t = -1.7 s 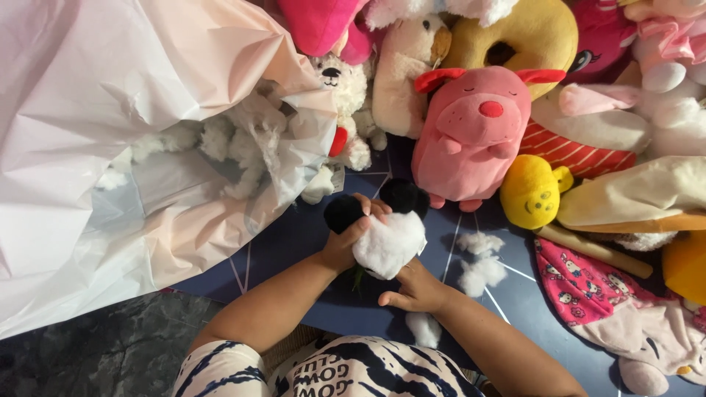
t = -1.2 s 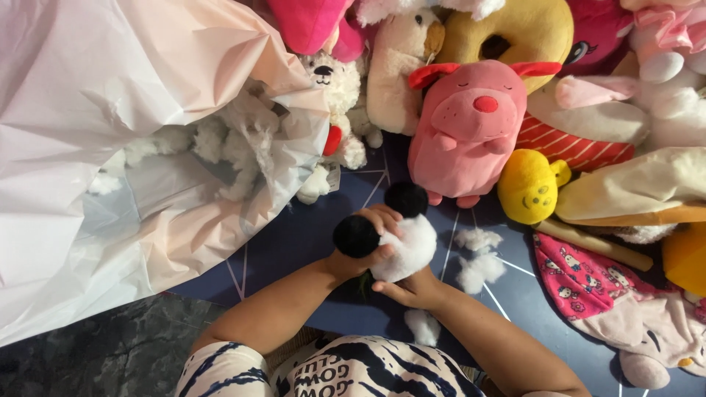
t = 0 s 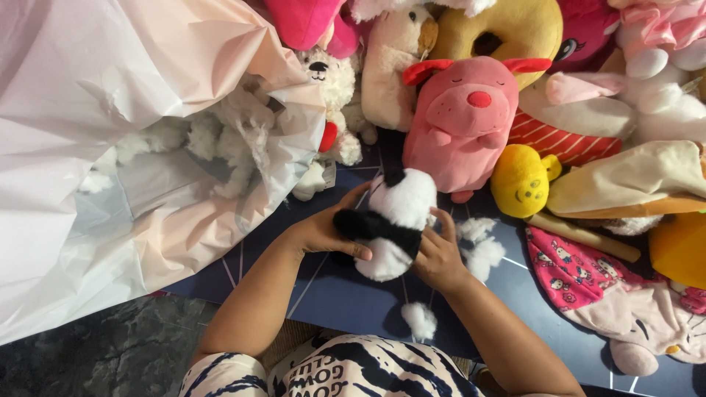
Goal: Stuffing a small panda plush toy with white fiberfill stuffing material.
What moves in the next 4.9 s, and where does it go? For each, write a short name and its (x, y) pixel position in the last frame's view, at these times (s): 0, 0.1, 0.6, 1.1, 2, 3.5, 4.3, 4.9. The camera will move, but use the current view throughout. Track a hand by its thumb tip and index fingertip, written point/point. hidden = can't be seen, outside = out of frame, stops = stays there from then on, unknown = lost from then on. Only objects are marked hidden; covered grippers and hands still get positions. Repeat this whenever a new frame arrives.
black and white panda plush: (393, 224) (385, 229) (389, 227) (389, 229) (396, 221) (406, 215) stops
left hand: (371, 266)/(373, 186) (376, 272)/(381, 193) (387, 250)/(398, 193) (372, 220)/(379, 170) (387, 220)/(387, 205) (409, 232)/(408, 219) (399, 227)/(399, 232) (398, 230)/(397, 206)
right hand: (403, 246)/(401, 241) (401, 261)/(395, 250) (375, 268)/(384, 222) (374, 266)/(380, 218) (384, 266)/(384, 219) (406, 247)/(403, 221) (390, 238)/(395, 218) (402, 233)/(400, 224)

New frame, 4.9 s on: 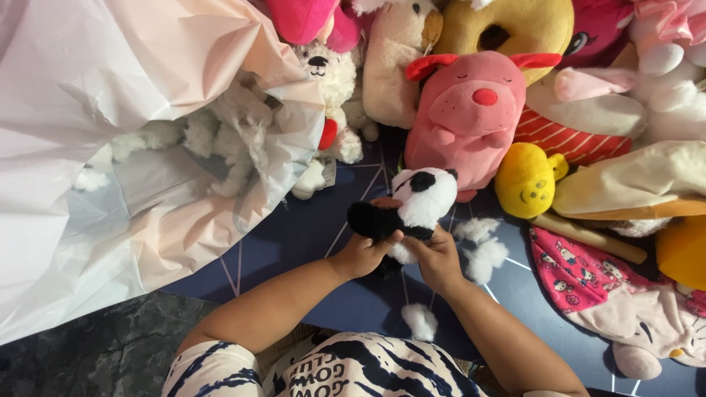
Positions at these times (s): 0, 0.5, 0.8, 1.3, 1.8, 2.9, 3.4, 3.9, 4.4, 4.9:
left hand: (401, 233)/(400, 207) (401, 229)/(408, 207) (394, 230)/(397, 220) (408, 232)/(413, 224) (399, 233)/(395, 219) (405, 246)/(392, 210) (404, 233)/(399, 214) (412, 235)/(409, 213) (409, 242)/(407, 220) (402, 235)/(401, 207)
right hand: (404, 234)/(403, 225) (412, 240)/(393, 227) (390, 235)/(413, 231) (390, 244)/(389, 238) (390, 247)/(399, 231) (385, 249)/(388, 240) (393, 238)/(403, 223) (400, 250)/(396, 236) (401, 244)/(417, 207) (398, 253)/(400, 215)

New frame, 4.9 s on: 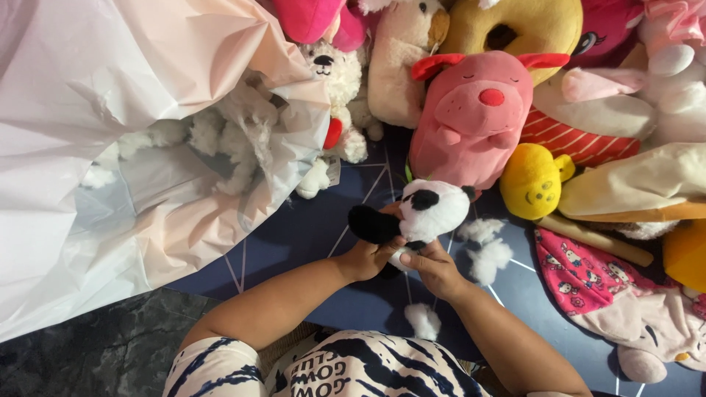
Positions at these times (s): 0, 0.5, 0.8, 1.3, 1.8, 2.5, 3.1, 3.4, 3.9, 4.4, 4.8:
black and white panda plush: (419, 221) (418, 214) (411, 210) (404, 202) (397, 199) (414, 210) (416, 220) (416, 223) (415, 220) (418, 233) (419, 222)
small white fiberfill clump: (481, 230) (481, 230) (481, 230) (481, 230) (478, 232) (431, 222) hidden hidden hidden hidden hidden
left hand: (406, 235)/(406, 207) (383, 217)/(393, 210) (383, 207)/(377, 193) (385, 211)/(388, 210) (385, 212)/(383, 202) (405, 235)/(397, 186) (401, 247)/(405, 201) (399, 246)/(403, 204) (394, 234)/(392, 190) (425, 236)/(429, 231) (394, 221)/(416, 195)
right hand: (402, 252)/(405, 215) (412, 234)/(421, 218) (384, 237)/(406, 210) (403, 235)/(419, 216) (471, 244)/(474, 212) (440, 222)/(438, 215) (408, 238)/(414, 229) (409, 242)/(403, 226) (398, 233)/(409, 220) (408, 256)/(397, 235) (428, 224)/(421, 213)

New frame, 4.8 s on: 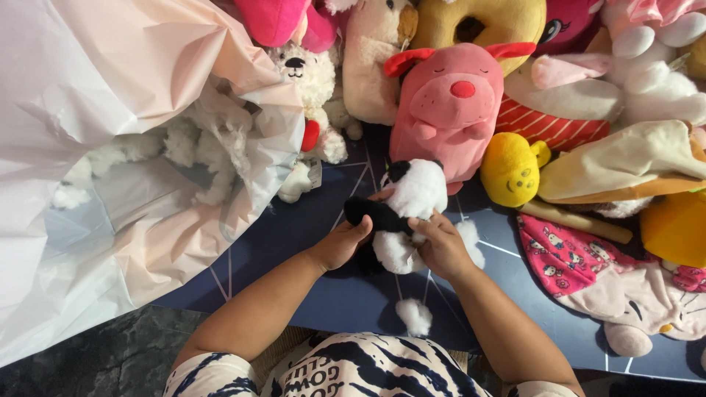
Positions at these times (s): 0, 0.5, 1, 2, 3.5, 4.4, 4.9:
left hand: (375, 217)/(396, 189) (376, 213)/(385, 190) (371, 215)/(378, 190) (397, 241)/(384, 193) (377, 217)/(362, 182) (361, 208)/(366, 209) (380, 216)/(378, 216)
right hand: (411, 218)/(404, 207) (405, 224)/(398, 218) (413, 216)/(418, 211) (402, 222)/(415, 208) (387, 225)/(394, 224) (382, 238)/(384, 202) (380, 252)/(378, 214)

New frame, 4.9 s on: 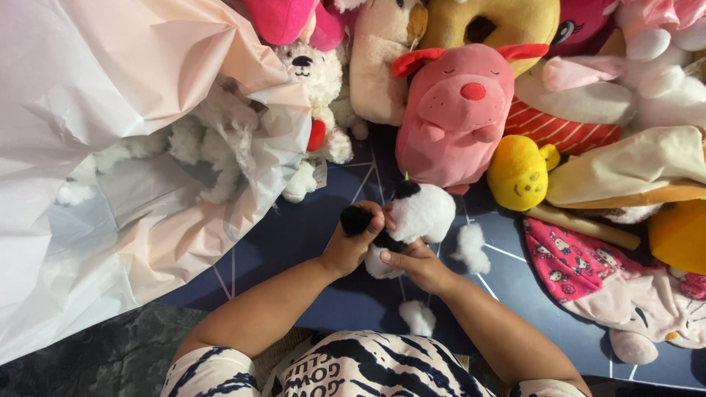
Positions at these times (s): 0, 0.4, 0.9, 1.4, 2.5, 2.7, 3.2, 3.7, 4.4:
black and white panda plush: (406, 225) (386, 205) (388, 208) (394, 210) (397, 217) (401, 218) (399, 219) (402, 225) (399, 219)
larger white fiberfill clump: (472, 248) (472, 248) (464, 227) (420, 212) hidden hidden hidden hidden hidden
left hand: (386, 219)/(383, 219) (331, 188)/(341, 194) (344, 186)/(348, 185) (339, 198)/(354, 195) (392, 223)/(378, 203) (400, 231)/(385, 211) (405, 236)/(381, 218) (412, 242)/(394, 225) (389, 240)/(379, 221)
right hand: (384, 254)/(383, 216) (440, 236)/(444, 211) (459, 230)/(454, 211) (429, 214)/(416, 200) (405, 230)/(392, 215) (398, 222)/(399, 214) (394, 225)/(394, 219) (411, 236)/(413, 259) (400, 226)/(403, 224)

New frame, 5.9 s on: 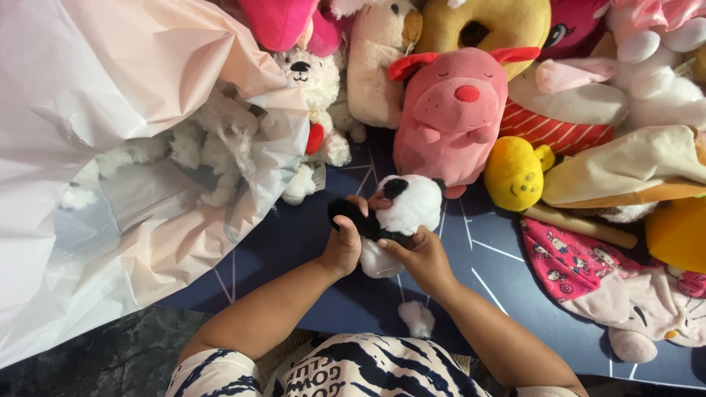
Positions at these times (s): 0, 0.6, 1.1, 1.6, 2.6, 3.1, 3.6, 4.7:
left hand: (334, 222)/(368, 219) (340, 206)/(378, 213) (350, 218)/(383, 216) (379, 219)/(376, 213) (361, 218)/(367, 211) (369, 223)/(376, 209) (358, 211)/(367, 209) (329, 207)/(351, 210)
right hand: (383, 242)/(398, 246) (376, 238)/(405, 262) (375, 244)/(381, 249) (393, 229)/(382, 236) (377, 235)/(385, 242) (387, 237)/(387, 240) (386, 224)/(393, 216) (380, 243)/(377, 245)

